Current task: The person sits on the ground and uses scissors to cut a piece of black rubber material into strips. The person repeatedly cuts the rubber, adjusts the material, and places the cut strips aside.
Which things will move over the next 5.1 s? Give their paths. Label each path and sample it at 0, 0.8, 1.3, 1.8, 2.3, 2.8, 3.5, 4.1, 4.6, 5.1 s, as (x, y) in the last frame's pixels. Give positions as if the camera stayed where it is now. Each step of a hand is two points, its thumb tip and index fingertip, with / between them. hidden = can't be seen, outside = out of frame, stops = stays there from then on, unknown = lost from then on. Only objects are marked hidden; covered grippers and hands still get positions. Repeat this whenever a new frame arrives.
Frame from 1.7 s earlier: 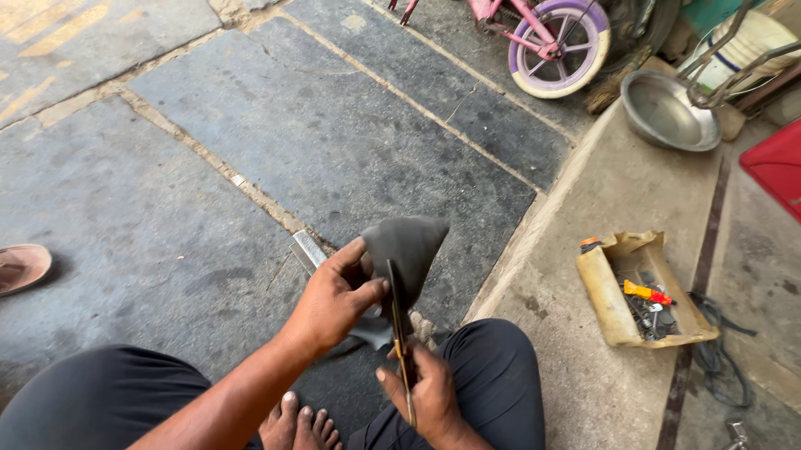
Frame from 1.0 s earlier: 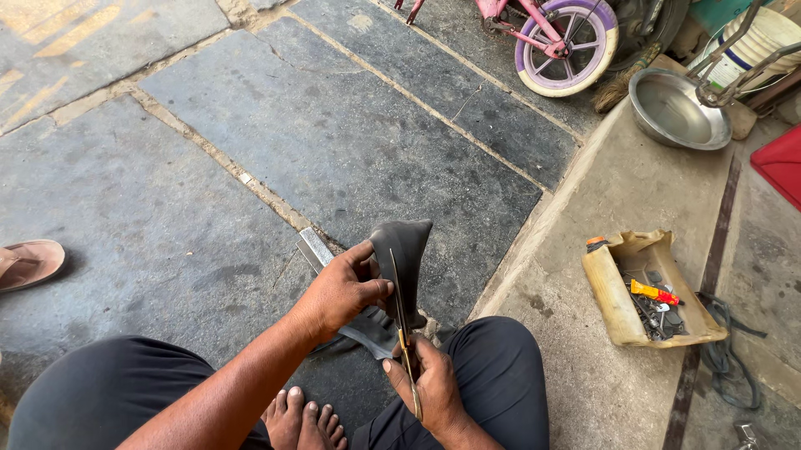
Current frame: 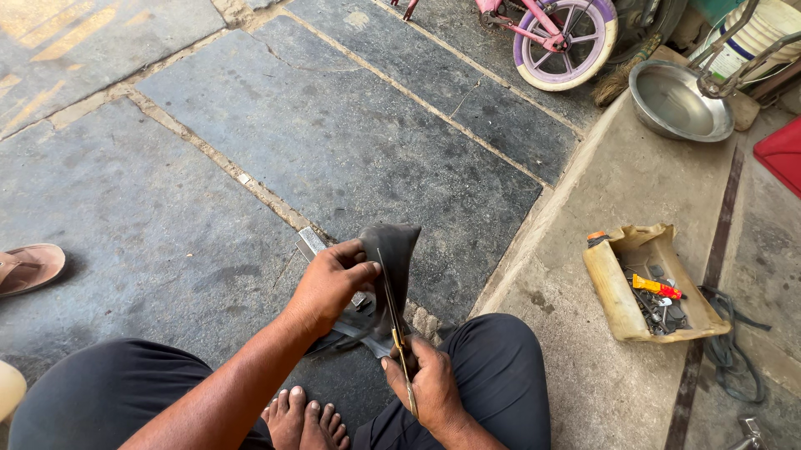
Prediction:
left hand: (380, 269)/(386, 251) (385, 285)/(384, 244) (376, 276)/(370, 248) (376, 270)/(382, 250) (382, 284)/(385, 251) (383, 282)/(391, 247) (377, 269)/(383, 242) (379, 275)/(380, 240) (386, 285)/(388, 252) (380, 269)/(386, 260)

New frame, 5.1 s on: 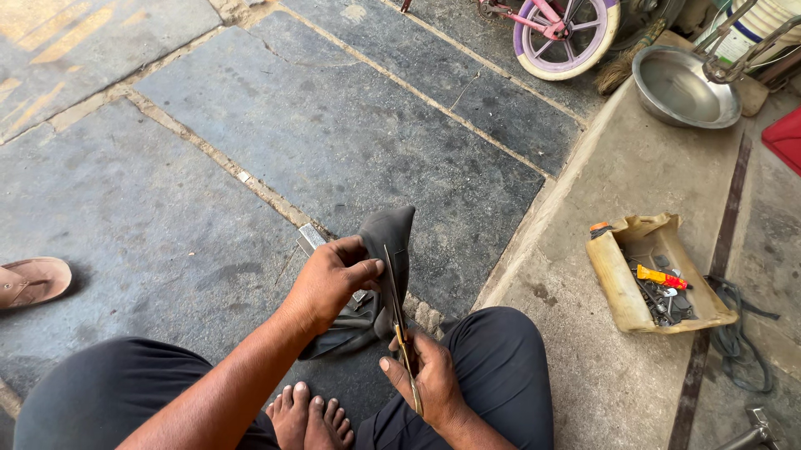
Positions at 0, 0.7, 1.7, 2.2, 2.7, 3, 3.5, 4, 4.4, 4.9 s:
left hand: (380, 265)/(386, 256) (373, 264)/(379, 248) (383, 279)/(388, 242) (382, 276)/(388, 240) (376, 263)/(384, 243) (383, 277)/(386, 238) (380, 272)/(384, 241) (380, 277)/(386, 246) (374, 261)/(377, 234) (373, 258)/(377, 232)

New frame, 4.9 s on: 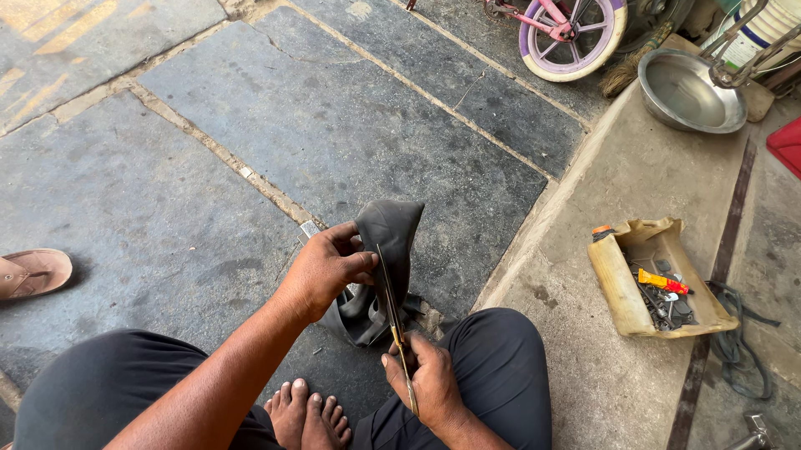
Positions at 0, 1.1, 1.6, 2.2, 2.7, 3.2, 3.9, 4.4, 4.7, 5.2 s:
left hand: (376, 256)/(380, 230) (387, 278)/(388, 239) (383, 275)/(381, 232) (382, 269)/(385, 236) (384, 275)/(383, 230) (385, 269)/(382, 223) (381, 265)/(388, 243) (380, 263)/(385, 248) (385, 267)/(390, 245) (379, 262)/(385, 236)

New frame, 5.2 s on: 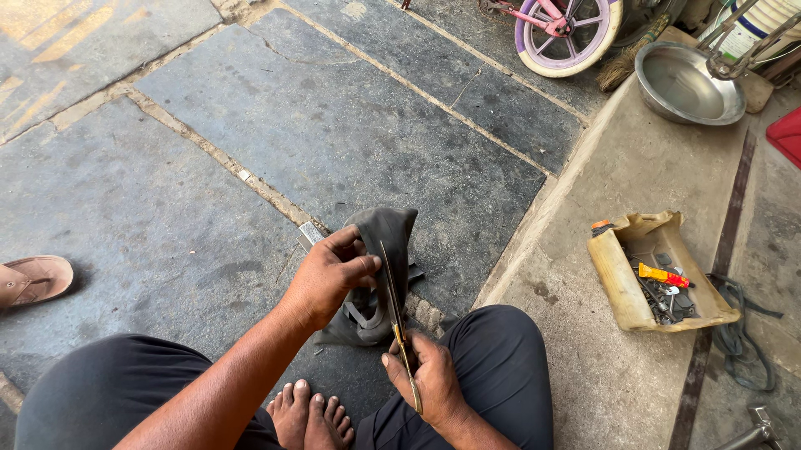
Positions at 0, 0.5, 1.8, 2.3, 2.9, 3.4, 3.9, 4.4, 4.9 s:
left hand: (375, 260)/(382, 234) (383, 273)/(385, 235) (385, 279)/(386, 233) (375, 262)/(380, 231) (376, 262)/(380, 233) (383, 274)/(378, 234) (377, 268)/(377, 231) stops

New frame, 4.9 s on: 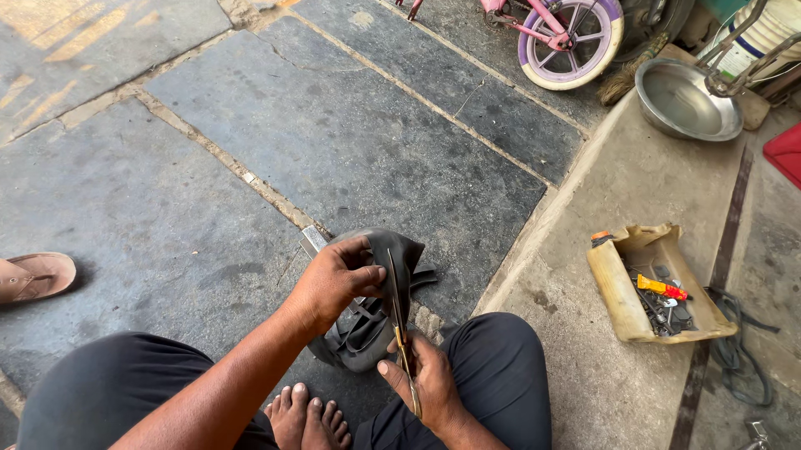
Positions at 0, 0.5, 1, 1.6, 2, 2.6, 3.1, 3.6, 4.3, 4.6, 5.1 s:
black rubber inner tube: (393, 270) (390, 271) (394, 271) (395, 276) (395, 275) (401, 276) (411, 280) (404, 268) (400, 260) (396, 263) (388, 258)

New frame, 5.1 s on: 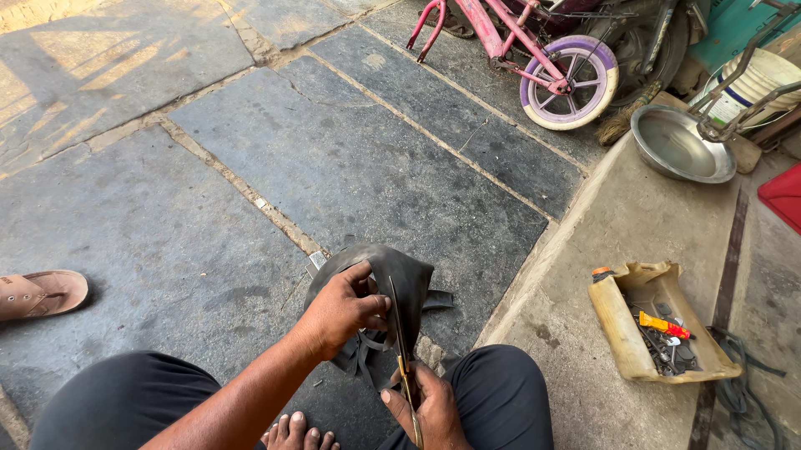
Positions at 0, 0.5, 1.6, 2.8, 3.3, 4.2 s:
black rubber inner tube: (394, 286) (403, 296) (405, 302) (407, 297) (403, 292) (408, 299)

